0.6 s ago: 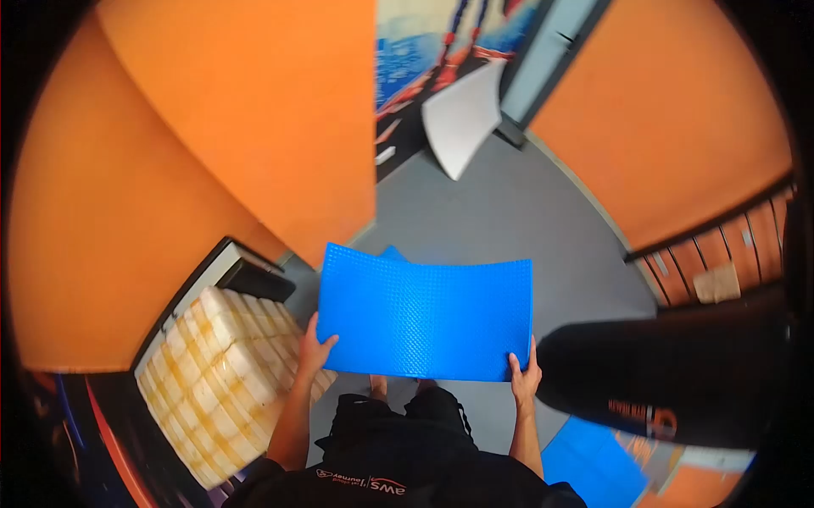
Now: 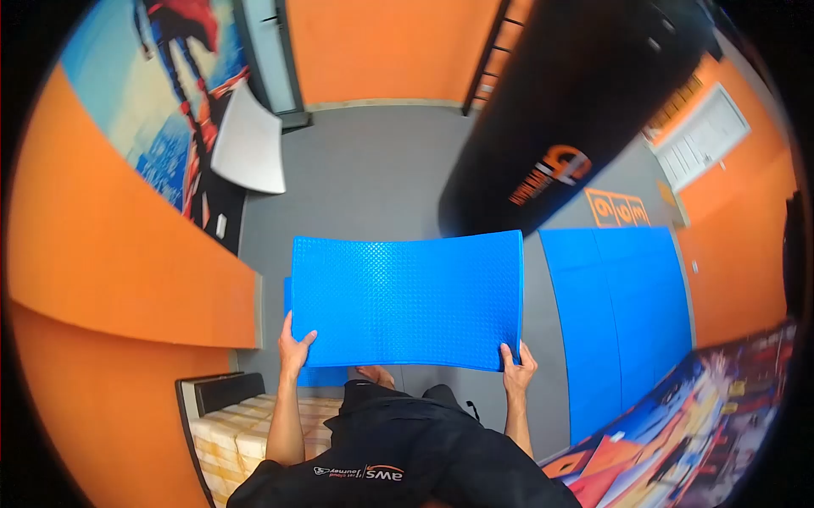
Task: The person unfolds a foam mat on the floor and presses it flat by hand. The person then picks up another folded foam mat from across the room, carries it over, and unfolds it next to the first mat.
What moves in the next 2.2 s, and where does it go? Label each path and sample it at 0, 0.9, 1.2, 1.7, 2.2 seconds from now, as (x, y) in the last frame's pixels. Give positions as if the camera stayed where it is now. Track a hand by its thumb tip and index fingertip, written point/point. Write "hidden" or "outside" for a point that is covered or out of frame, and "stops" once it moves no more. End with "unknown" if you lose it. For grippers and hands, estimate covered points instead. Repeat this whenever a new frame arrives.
folded blue foam mat: (406, 302) (551, 440) (561, 429) (569, 417) (578, 425)
left hand: (314, 334)/(291, 311) (492, 409)/(495, 381) (518, 391)/(524, 364) (539, 373)/(544, 349) (560, 391)/(565, 371)
right hand: (505, 346)/(514, 336) (565, 493)/(562, 499) (564, 489)/(560, 494) (561, 481)/(558, 488) (568, 480)/(565, 486)

